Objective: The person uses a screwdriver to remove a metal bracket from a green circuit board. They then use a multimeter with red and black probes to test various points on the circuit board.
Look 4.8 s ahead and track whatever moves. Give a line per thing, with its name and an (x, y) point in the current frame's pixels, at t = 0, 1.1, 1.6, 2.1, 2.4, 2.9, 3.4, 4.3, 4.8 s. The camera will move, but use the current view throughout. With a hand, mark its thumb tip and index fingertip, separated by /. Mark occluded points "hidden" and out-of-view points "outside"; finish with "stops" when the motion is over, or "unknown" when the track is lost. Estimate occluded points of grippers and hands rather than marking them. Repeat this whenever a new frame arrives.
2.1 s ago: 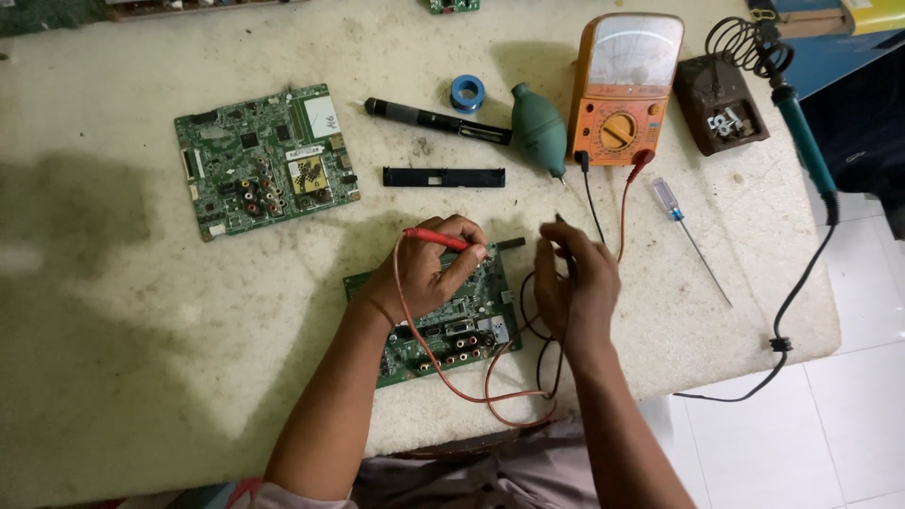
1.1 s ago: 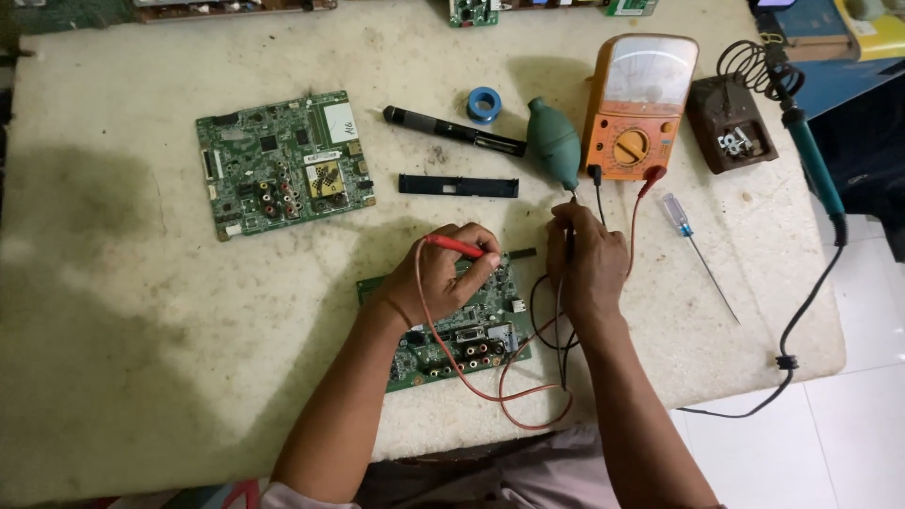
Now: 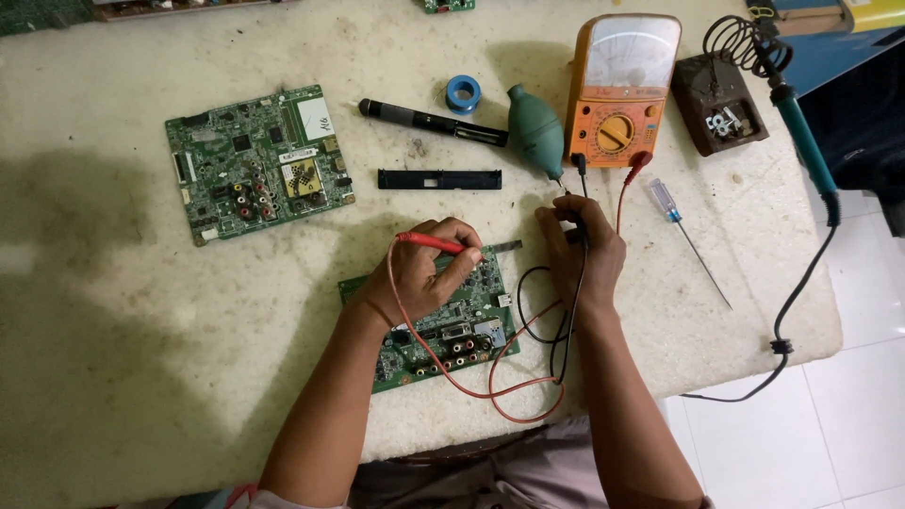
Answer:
black multimeter probe: (575, 223) (564, 231) (557, 228) (557, 227) (556, 234) (571, 247) (558, 234) (545, 304) (540, 298)
left hand: (480, 247)/(481, 250) (482, 246)/(481, 247) (484, 249)/(481, 247) (482, 249)/(482, 250) (482, 251)/(480, 249) (482, 248)/(483, 247) (480, 248)/(481, 246) (482, 251)/(480, 253) (484, 265)/(482, 267)
right hand: (541, 214)/(557, 207) (549, 228)/(545, 216) (542, 229)/(537, 218) (541, 232)/(536, 225) (540, 236)/(538, 232) (560, 253)/(548, 229) (544, 240)/(537, 227) (533, 304)/(543, 299) (521, 299)/(528, 291)

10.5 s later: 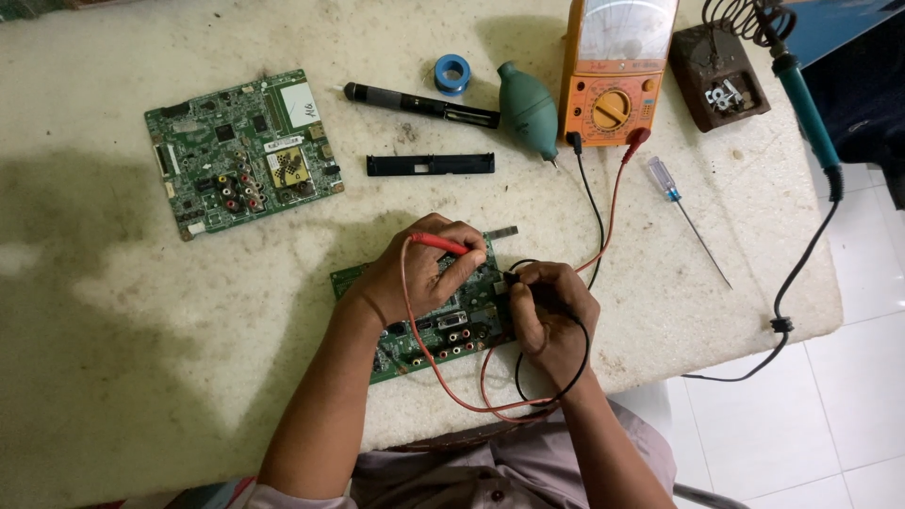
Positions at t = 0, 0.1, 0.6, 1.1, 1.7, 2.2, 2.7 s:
black multimeter probe: (532, 287) (527, 295) (513, 301) stops
right hand: (520, 284)/(525, 281) (516, 289)/(519, 283) (502, 300)/(501, 295) stops

